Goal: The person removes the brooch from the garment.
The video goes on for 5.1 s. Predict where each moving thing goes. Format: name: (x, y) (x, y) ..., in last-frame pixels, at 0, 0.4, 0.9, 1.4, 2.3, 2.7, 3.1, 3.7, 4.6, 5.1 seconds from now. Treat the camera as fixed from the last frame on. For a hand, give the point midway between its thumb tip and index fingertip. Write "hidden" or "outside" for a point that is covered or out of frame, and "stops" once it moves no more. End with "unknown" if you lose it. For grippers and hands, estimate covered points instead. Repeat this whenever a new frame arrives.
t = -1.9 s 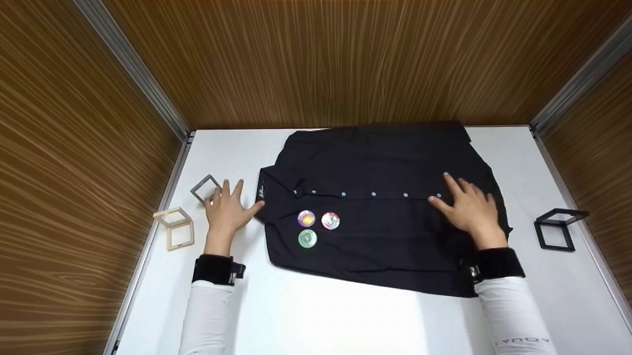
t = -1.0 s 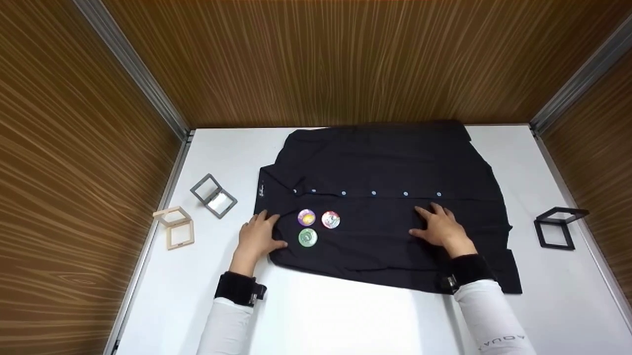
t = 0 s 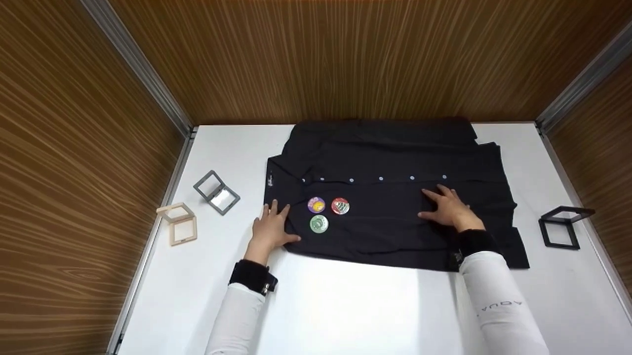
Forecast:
left hand: (300, 219) (300, 219) (316, 218) (328, 223) (326, 220) (324, 212) (328, 210) (323, 216) stops

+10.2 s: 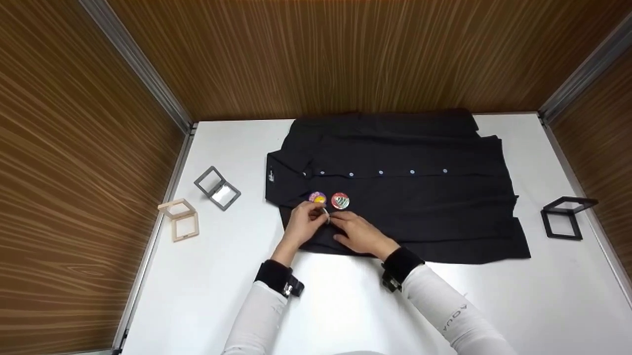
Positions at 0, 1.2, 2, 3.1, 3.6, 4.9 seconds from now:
round green brooch: (326, 215) (299, 220) (311, 209) (330, 204) (334, 205) (336, 208)
left hand: (332, 208) (308, 214) (316, 201) (332, 195) (335, 198) (338, 200)
right hand: (337, 224) (345, 229) (354, 213) (345, 198) stops

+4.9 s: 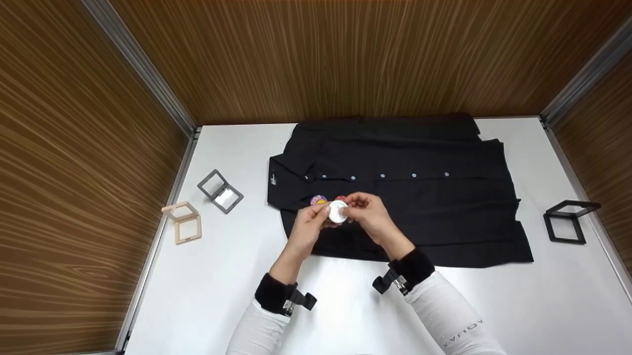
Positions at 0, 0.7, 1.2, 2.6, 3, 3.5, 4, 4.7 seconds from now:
round green brooch: (338, 211) (337, 211) (337, 209) (310, 208) (267, 211) (233, 215) (206, 224) (183, 229)
left hand: (339, 203) (338, 203) (338, 202) (315, 202) (279, 207) (246, 212) (217, 220) (190, 223)
right hand: (348, 205) (347, 205) (347, 201) (350, 207) (358, 208) (342, 225) (331, 241) (333, 244)

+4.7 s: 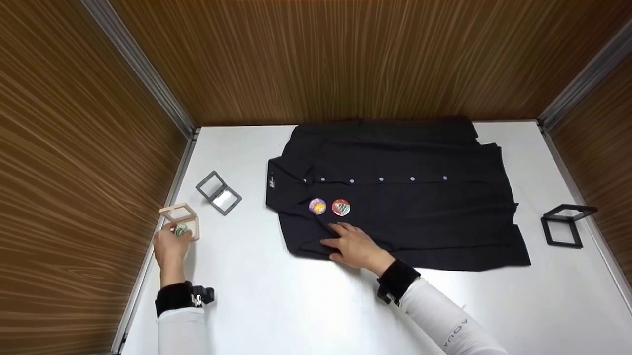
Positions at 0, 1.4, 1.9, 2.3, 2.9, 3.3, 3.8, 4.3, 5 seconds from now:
left hand: (187, 225) (195, 232) (194, 234) (178, 214) (184, 204) (186, 205) (189, 213) (191, 227) (193, 230)

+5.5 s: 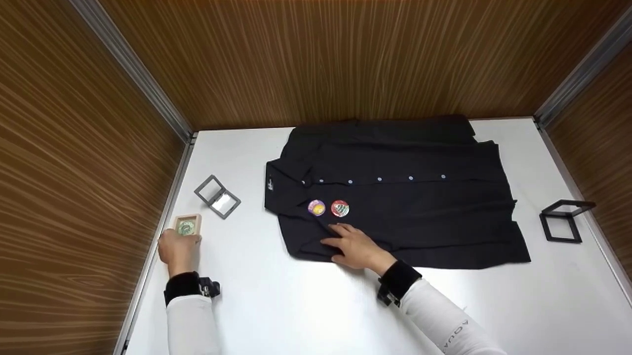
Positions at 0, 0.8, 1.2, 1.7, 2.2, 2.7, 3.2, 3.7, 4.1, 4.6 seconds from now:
round green brooch: (186, 228) (190, 229) (199, 228) stops
beige hinged display case: (187, 228) (191, 227) (200, 227) (203, 225) stops
left hand: (195, 237) (198, 234) (204, 228) (210, 220) (211, 218) (213, 219) (210, 220) (214, 226) stops

